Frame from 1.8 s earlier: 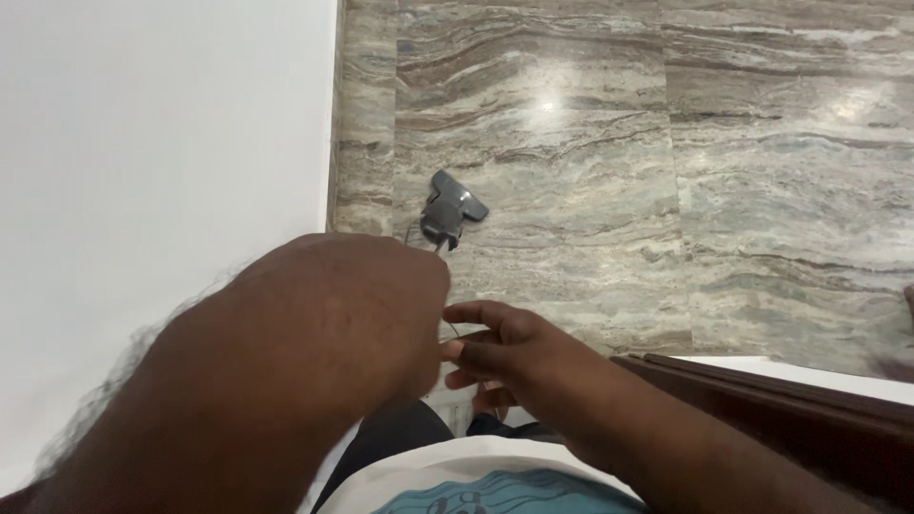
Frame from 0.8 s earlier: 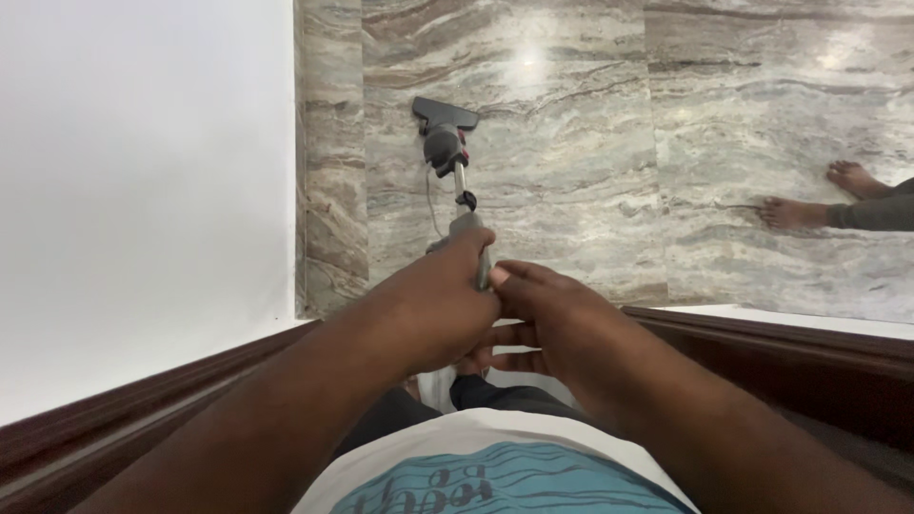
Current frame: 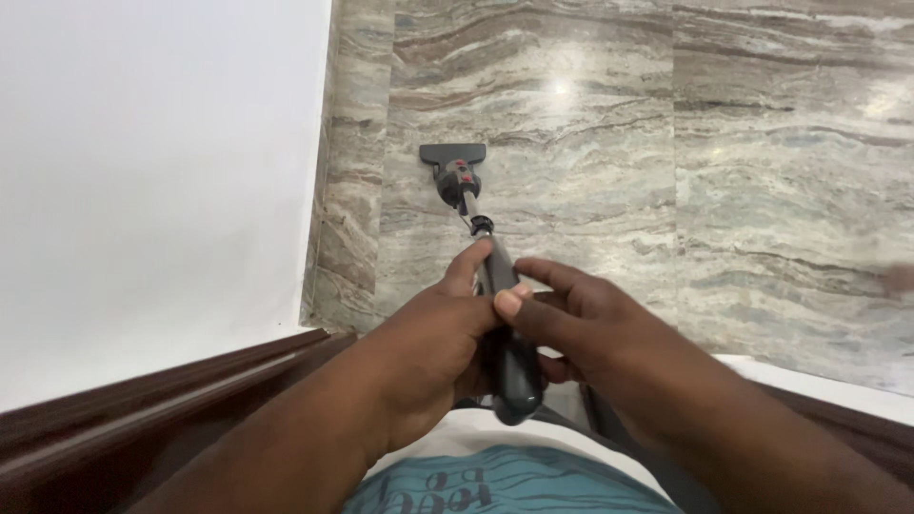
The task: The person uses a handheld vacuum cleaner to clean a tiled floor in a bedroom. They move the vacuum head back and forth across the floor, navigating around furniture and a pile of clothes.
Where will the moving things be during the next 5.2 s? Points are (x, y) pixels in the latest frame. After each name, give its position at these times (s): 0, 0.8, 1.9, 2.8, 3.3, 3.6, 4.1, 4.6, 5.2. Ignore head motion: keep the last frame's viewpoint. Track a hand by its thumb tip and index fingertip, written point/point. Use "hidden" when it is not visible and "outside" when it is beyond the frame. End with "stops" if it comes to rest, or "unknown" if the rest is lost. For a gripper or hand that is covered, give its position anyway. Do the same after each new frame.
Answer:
gray corded stick vacuum cleaner: (480, 221) (454, 70) outside outside outside outside outside outside outside
left hand: (517, 279)/(476, 252) (480, 133)/(492, 178) (453, 13)/(468, 69) outside outside outside outside outside outside
right hand: (508, 292)/(510, 274) (477, 146)/(493, 170) (449, 43)/(448, 77) outside outside outside outside outside outside

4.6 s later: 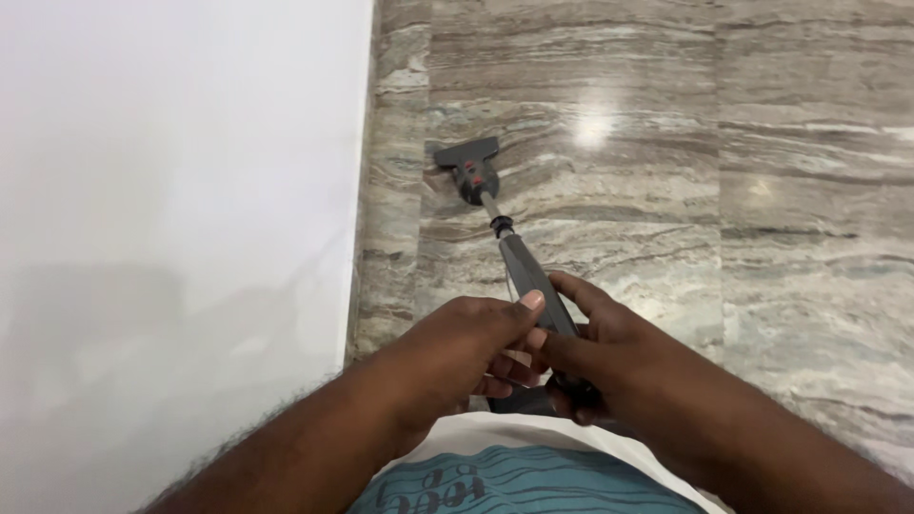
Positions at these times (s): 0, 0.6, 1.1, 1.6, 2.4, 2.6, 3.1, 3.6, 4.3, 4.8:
gray corded stick vacuum cleaner: (501, 226) (552, 180) (595, 186) (522, 160) (495, 110) (455, 83) (375, 20) outside outside outside
left hand: (534, 294)/(544, 354) (566, 234)/(566, 268) (628, 235)/(606, 259) (589, 238)/(584, 270) (531, 147)/(559, 200) (469, 135)/(500, 169) (358, 73)/(366, 113) (335, 3)/(332, 47) outside outside
right hand: (535, 333)/(539, 298) (643, 289)/(656, 236) (716, 281)/(690, 219) (590, 236)/(592, 213) (534, 183)/(525, 224) (499, 177)/(478, 176) (430, 89)/(438, 127) (377, 18)/(396, 65) outside/(324, 35) outside/(354, 33)

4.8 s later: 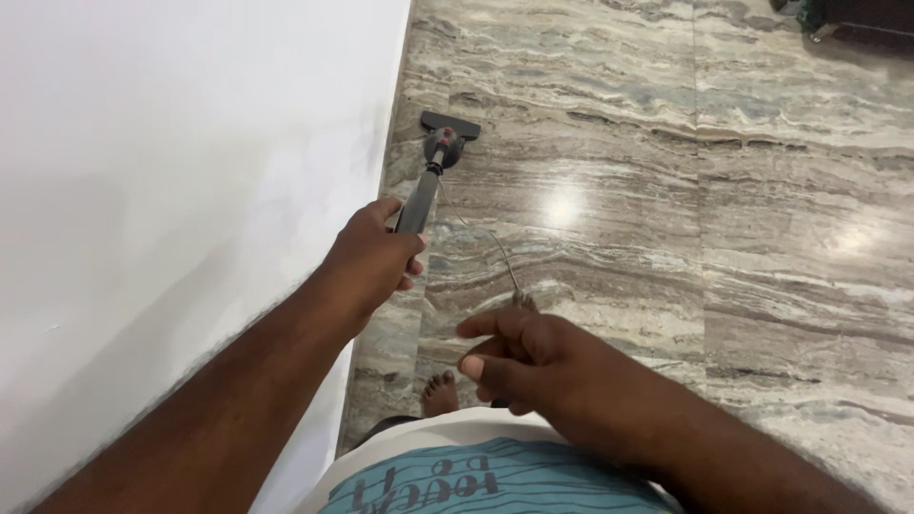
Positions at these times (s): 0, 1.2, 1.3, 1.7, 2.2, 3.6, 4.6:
gray corded stick vacuum cleaner: (434, 168) (479, 119) (487, 96) (534, 17) outside outside outside
left hand: (424, 239)/(406, 207) (494, 182)/(475, 184) (499, 156)/(487, 171) (546, 59)/(535, 83) (568, 29)/(557, 50) outside outside
right hand: (472, 364)/(471, 346) (501, 220)/(483, 221) (521, 208)/(503, 214) (577, 148)/(556, 168) (617, 109)/(590, 137) outside/(547, 19) outside/(538, 10)

